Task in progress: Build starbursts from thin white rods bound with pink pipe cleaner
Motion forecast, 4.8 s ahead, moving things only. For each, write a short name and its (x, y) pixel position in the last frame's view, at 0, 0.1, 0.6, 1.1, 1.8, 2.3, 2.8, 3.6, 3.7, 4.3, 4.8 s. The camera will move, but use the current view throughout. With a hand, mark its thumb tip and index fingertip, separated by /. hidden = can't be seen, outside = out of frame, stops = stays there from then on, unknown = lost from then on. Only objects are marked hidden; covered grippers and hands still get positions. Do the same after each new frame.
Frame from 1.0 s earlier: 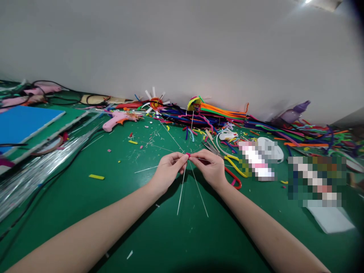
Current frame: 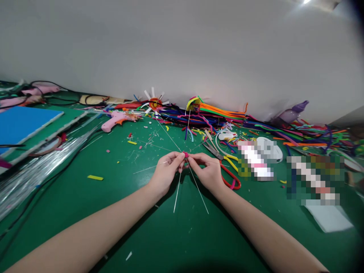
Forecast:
left hand: (186, 154)/(185, 160) (186, 155)/(185, 160) (188, 156)/(185, 163) (189, 156)/(187, 162) (190, 157)/(186, 163) (190, 158)/(189, 162) (186, 158)/(192, 159) (193, 158)/(191, 165) stops
right hand: (189, 161)/(186, 158) (189, 160)/(186, 157) (189, 159)/(186, 159) (190, 159)/(187, 159) (190, 158)/(186, 158) (190, 157)/(186, 157) (194, 154)/(190, 155) (193, 160)/(190, 159) stops

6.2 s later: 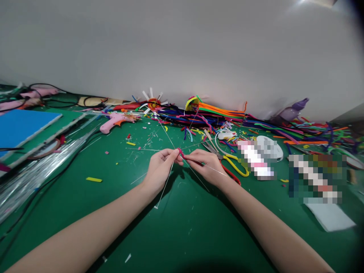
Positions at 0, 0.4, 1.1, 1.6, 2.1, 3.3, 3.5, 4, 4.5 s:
starburst of thin white rods: (179, 152) (172, 147) (166, 141) (177, 148) (176, 149) (185, 155) (182, 152) (184, 154) (186, 156)
left hand: (180, 151)/(181, 156) (174, 147)/(176, 152) (168, 140)/(167, 146) (180, 148)/(176, 155) (179, 147)/(178, 151) (184, 152)/(186, 155) (181, 149)/(184, 151) (184, 152)/(186, 154) (187, 154)/(188, 157)
right hand: (189, 161)/(181, 158) (189, 162)/(180, 155) (191, 164)/(188, 160) (201, 158)/(200, 156) (196, 159)/(195, 159) (193, 153)/(196, 156) (191, 156)/(194, 159) (188, 162)/(186, 154) (188, 162)/(188, 158)

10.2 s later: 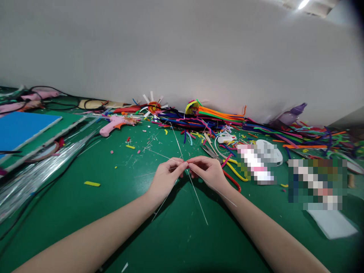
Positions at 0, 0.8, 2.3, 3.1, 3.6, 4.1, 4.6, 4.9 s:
starburst of thin white rods: (187, 163) (193, 167) (194, 184) (190, 174) stops
pink pipe cleaner: (188, 163) (195, 167) (195, 184) (191, 173) stops
left hand: (189, 163)/(186, 174) (190, 162)/(195, 172) (197, 184)/(195, 192) (193, 174)/(190, 179) stops
right hand: (189, 166)/(187, 164) (196, 165)/(194, 165) (195, 181)/(194, 178) (192, 175)/(192, 173) stops

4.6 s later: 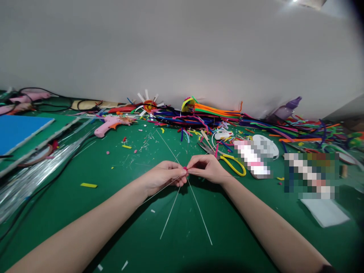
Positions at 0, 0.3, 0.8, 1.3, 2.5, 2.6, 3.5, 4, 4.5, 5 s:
starburst of thin white rods: (185, 170) (186, 170) (186, 171) (186, 170) (184, 170) (185, 170) (185, 165) (183, 162) (176, 155) (168, 152)
pink pipe cleaner: (187, 169) (188, 170) (188, 170) (188, 170) (186, 170) (186, 170) (187, 164) (185, 160) (184, 157) (180, 153)
left hand: (190, 172)/(186, 178) (189, 172)/(187, 178) (188, 166)/(190, 176) (189, 172)/(190, 175) (188, 173)/(185, 176) (188, 173)/(185, 175) (188, 165)/(185, 169) (186, 162)/(185, 164) (179, 154)/(178, 158) (173, 150)/(171, 155)
right hand: (189, 174)/(186, 170) (189, 174)/(186, 170) (190, 174)/(188, 170) (191, 174)/(188, 169) (188, 173)/(185, 171) (188, 173)/(185, 170) (187, 166)/(187, 164) (188, 161)/(185, 157) (187, 163)/(184, 157) (196, 163)/(185, 160)

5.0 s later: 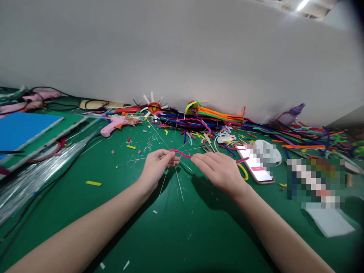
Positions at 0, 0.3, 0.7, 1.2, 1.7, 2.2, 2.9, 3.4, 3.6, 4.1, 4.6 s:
starburst of thin white rods: (172, 153) (175, 154) (178, 159) (183, 168) (186, 171) (187, 170) (188, 164) stops
pink pipe cleaner: (184, 155) (191, 154) (192, 163) (191, 175) (190, 175) (190, 173) (190, 163) (191, 164) (191, 163) (191, 166) (190, 166)
left hand: (178, 152)/(176, 156) (182, 154)/(178, 159) (184, 160)/(181, 165) (188, 171)/(185, 177) (190, 173)/(187, 179) (188, 173)/(186, 177) (190, 163)/(189, 167) (189, 164)/(190, 168) stops
right hand: (200, 165)/(189, 162) (207, 156)/(200, 152) (203, 163)/(201, 165) (197, 174)/(199, 173) (191, 177)/(196, 172) (190, 172)/(194, 168) (192, 161)/(189, 162) (193, 163)/(191, 164) (196, 163)/(194, 163) (193, 168)/(190, 166) (192, 169)/(191, 166)

